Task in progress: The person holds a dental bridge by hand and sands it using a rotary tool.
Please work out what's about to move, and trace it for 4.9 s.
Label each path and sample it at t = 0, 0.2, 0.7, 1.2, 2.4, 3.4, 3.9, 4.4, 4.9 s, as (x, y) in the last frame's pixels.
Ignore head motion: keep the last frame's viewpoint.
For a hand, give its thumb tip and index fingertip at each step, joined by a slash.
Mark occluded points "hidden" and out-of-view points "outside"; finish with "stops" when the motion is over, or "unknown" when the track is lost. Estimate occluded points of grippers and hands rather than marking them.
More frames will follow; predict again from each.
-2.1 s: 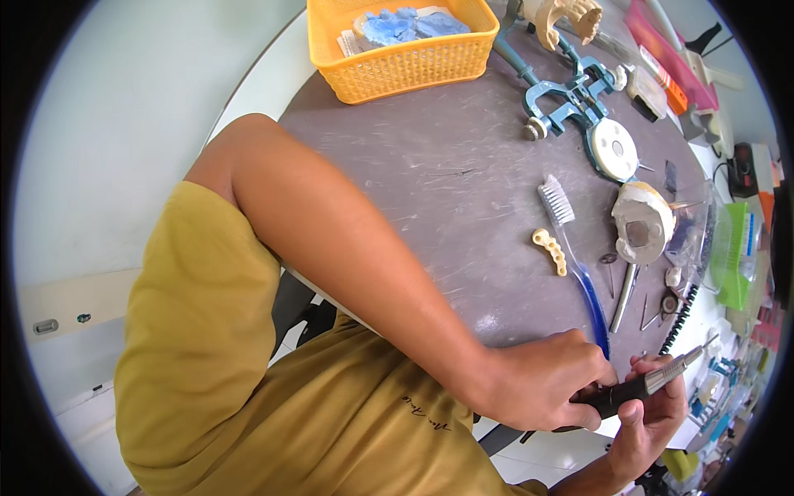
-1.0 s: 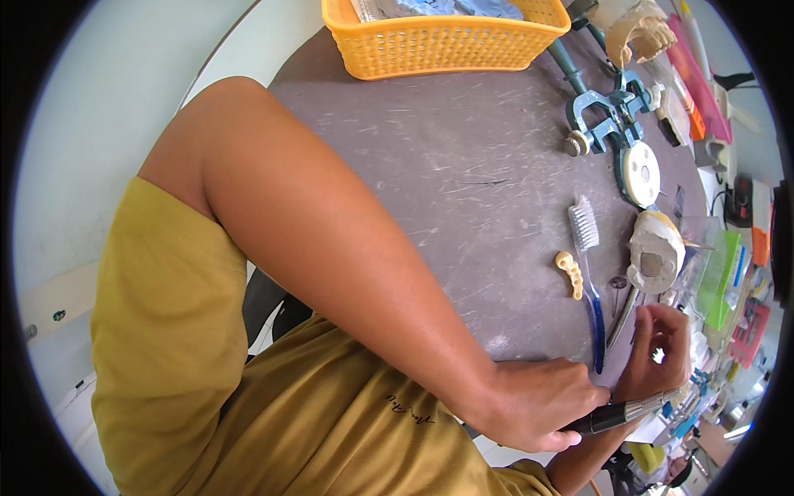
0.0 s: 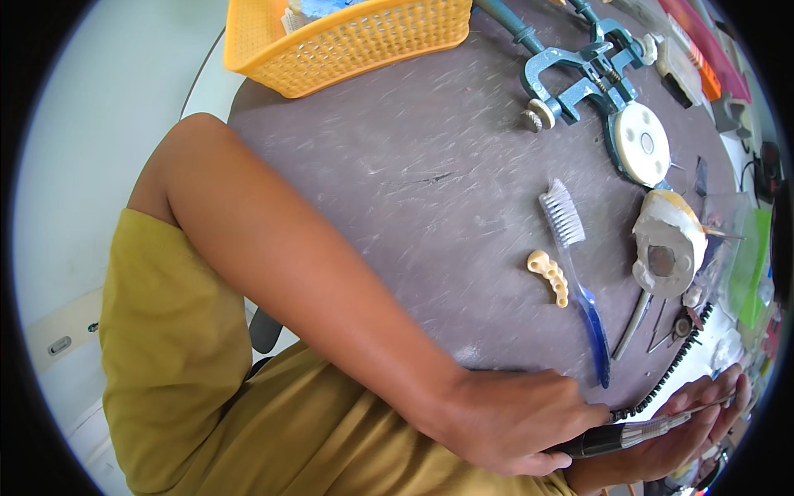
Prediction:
black and silver rotary handpiece: (610, 438) (614, 437) (607, 435) (604, 431) (636, 447) (637, 387) (656, 386) (640, 420) (611, 413)
ivory dental bridge: (552, 275) (552, 275) (552, 275) (552, 275) hidden (569, 317) (583, 314) (566, 354) (553, 387)
sanding disc on a mandrel: (727, 399) (740, 394) (735, 398) (731, 404) hidden (710, 333) (734, 335) (665, 424) (606, 415)
left hand: (553, 458)/(570, 417) (553, 459)/(565, 420) (553, 457)/(560, 426) (555, 455)/(569, 421) (564, 449)/(574, 423) (545, 362)/(591, 329) (579, 353)/(585, 303) (561, 390)/(564, 353) (537, 414)/(546, 390)
right hand: (714, 407)/(741, 370) (728, 397)/(752, 368) (720, 405)/(748, 363) (710, 404)/(735, 365) (646, 470)/(636, 433) (577, 348)/(605, 340) (610, 357)/(633, 328) (582, 427)/(620, 402) (527, 411)/(611, 399)

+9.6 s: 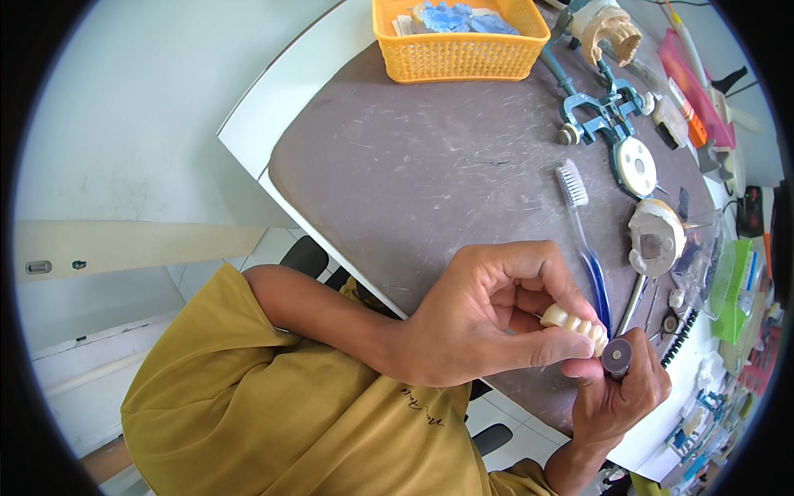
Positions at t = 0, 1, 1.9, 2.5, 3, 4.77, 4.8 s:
ivory dental bridge: (576, 326) (576, 324) (575, 330) (574, 333) (574, 337) (589, 347) (589, 348)
left hand: (567, 357)/(578, 319) (572, 358)/(581, 320) (567, 364)/(583, 321) (563, 365)/(580, 329) (565, 364)/(580, 331) (576, 367)/(596, 336) (576, 367)/(596, 337)
right hand: (551, 361)/(617, 371) (548, 367)/(616, 373) (550, 365)/(618, 372) (552, 360)/(617, 369) (557, 356)/(618, 369) (532, 383)/(607, 382) (532, 382)/(608, 382)

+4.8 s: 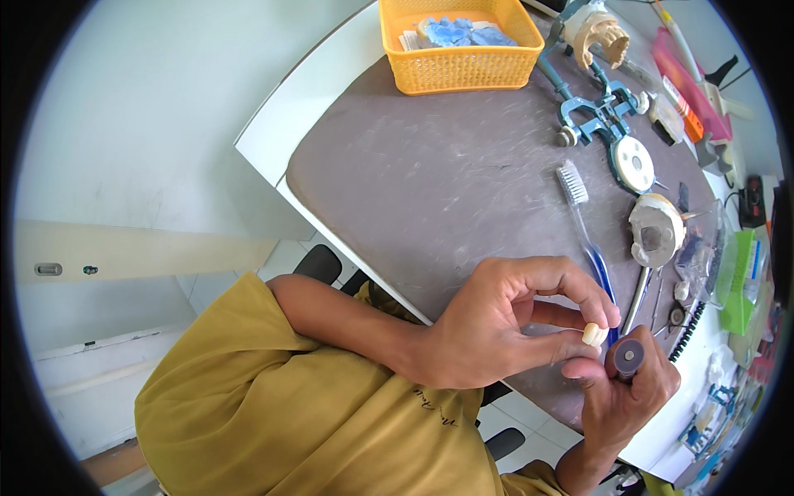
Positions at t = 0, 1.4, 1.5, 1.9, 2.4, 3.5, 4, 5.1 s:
sanding disc on a mandrel: (629, 355) (611, 358) stops
left hand: (583, 354)/(600, 322) (585, 357)/(599, 331) (583, 358)/(600, 331) (583, 357)/(600, 331) (584, 357)/(601, 332) (584, 363)/(602, 332) (582, 362)/(602, 332) (586, 361)/(602, 340)

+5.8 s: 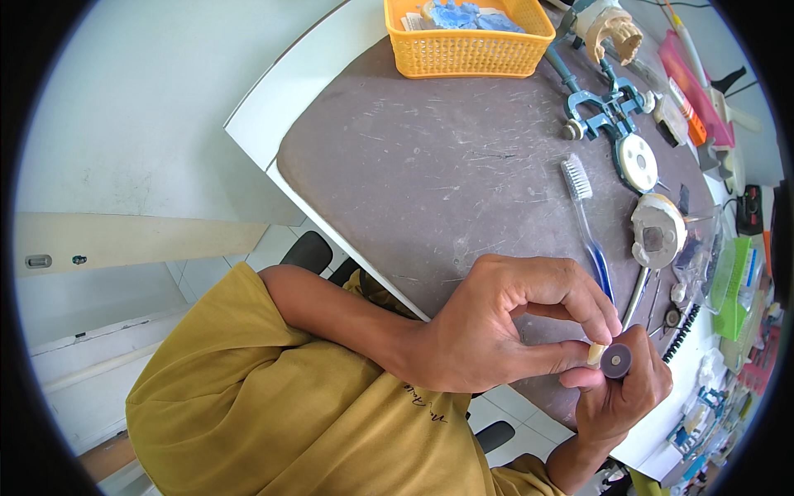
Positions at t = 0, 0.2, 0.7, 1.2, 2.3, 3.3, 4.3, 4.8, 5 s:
black and silver rotary handpiece: (615, 371) (617, 371) (616, 371) (615, 371) (615, 372) (661, 374) (636, 337) stops
ivory dental bridge: (595, 353) (596, 354) (596, 355) (598, 351) (599, 349) (619, 333) (614, 292) (610, 297) (609, 298)
sanding disc on a mandrel: (615, 360) (617, 361) (616, 361) (614, 361) (615, 361) (693, 363) (639, 321) stops
right hand: (550, 372)/(614, 363) (540, 370)/(610, 368) (541, 369)/(609, 369) (539, 369)/(608, 369) (553, 373)/(614, 364) (619, 340)/(640, 316) (585, 311)/(634, 342) (564, 332)/(629, 351) (581, 318)/(629, 348)

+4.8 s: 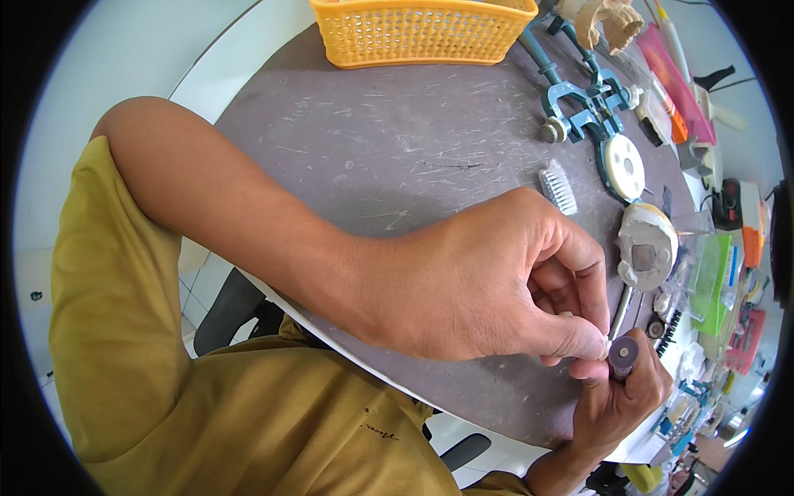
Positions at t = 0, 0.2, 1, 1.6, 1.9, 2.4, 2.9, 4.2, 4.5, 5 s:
ivory dental bridge: (604, 346) (603, 348) (600, 345) (591, 337) (587, 333) (588, 341) (571, 321) (587, 334) (597, 342) hidden
sanding disc on a mandrel: (624, 352) (621, 353) (622, 353) (621, 355) (614, 365) (622, 361) (621, 361) (627, 362) (625, 356) (628, 351)
right hand: (543, 371)/(614, 376) (563, 356)/(614, 374) (573, 350)/(615, 371) (573, 351)/(615, 371) (572, 359)/(614, 375) (582, 353)/(615, 375) (579, 356)/(615, 376) (561, 362)/(611, 375) (552, 361)/(612, 371) (545, 369)/(617, 372)

